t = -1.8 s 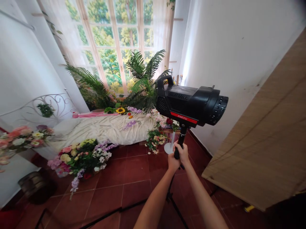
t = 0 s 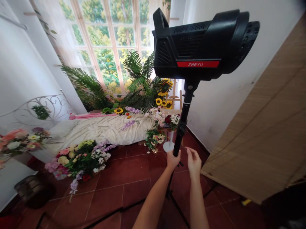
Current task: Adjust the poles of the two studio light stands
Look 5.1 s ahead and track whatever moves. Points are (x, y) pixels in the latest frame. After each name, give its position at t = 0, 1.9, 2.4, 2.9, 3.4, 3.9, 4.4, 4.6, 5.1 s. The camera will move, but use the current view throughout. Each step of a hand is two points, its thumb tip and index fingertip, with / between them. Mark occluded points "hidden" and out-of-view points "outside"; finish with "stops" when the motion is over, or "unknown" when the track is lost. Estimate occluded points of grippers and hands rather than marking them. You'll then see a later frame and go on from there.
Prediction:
right hand: (188, 150)/(187, 148) (185, 161)/(181, 167) (183, 164)/(182, 169) (184, 161)/(181, 166) (182, 164)/(182, 165) (184, 162)/(181, 162) (184, 161)/(181, 161) (184, 161)/(180, 163) (140, 186)/(143, 188)

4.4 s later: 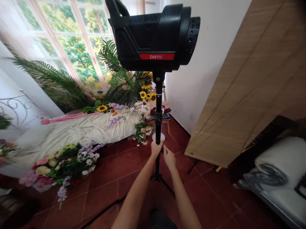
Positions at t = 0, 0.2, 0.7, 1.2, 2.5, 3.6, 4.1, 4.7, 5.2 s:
left hand: (163, 140)/(161, 143) (159, 147)/(158, 145) outside unknown
right hand: (164, 148)/(162, 148) (164, 148)/(162, 149) (126, 176)/(130, 178) outside outside outside unknown

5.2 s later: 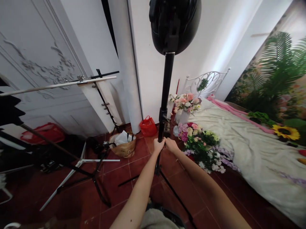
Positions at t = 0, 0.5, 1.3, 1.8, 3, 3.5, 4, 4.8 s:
black light stand with rounded strobe head: (163, 116) (162, 116) (162, 115) (163, 116) (166, 98) (161, 127) (159, 138) (158, 139)
right hand: (166, 143)/(164, 140) (165, 144)/(163, 140) (167, 156)/(165, 147) (155, 132)/(169, 119) (157, 101)/(158, 102) (154, 128)/(158, 125) (154, 141)/(158, 137) (165, 148)/(165, 143)

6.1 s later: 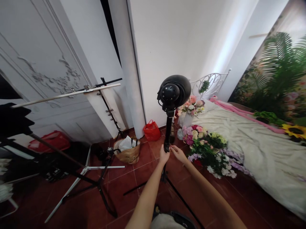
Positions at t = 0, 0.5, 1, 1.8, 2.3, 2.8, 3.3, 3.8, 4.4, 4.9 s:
black light stand with rounded strobe head: (167, 145) (167, 146) (167, 145) (167, 145) (167, 146) (167, 146) (166, 145) (162, 139) hidden hidden
left hand: (170, 148)/(168, 146) (169, 148)/(167, 148) (170, 149)/(166, 149) (169, 149)/(167, 148) (169, 150)/(167, 149) (168, 152)/(166, 148) (169, 149)/(168, 147) (172, 147)/(167, 148) outside unknown

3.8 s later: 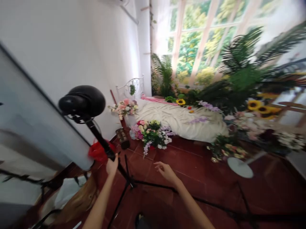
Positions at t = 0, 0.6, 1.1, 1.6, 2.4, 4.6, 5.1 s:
left hand: (122, 154)/(119, 158) (213, 175)/(207, 171) outside outside outside unknown
right hand: (159, 170)/(154, 166) outside outside unknown

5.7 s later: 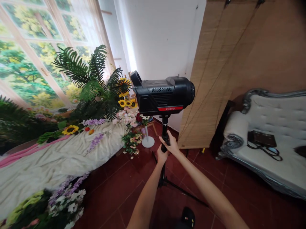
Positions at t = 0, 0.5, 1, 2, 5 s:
right hand: (161, 139)/(164, 137) (164, 146)/(165, 140) (172, 155)/(172, 152) (172, 149)/(174, 156) unknown

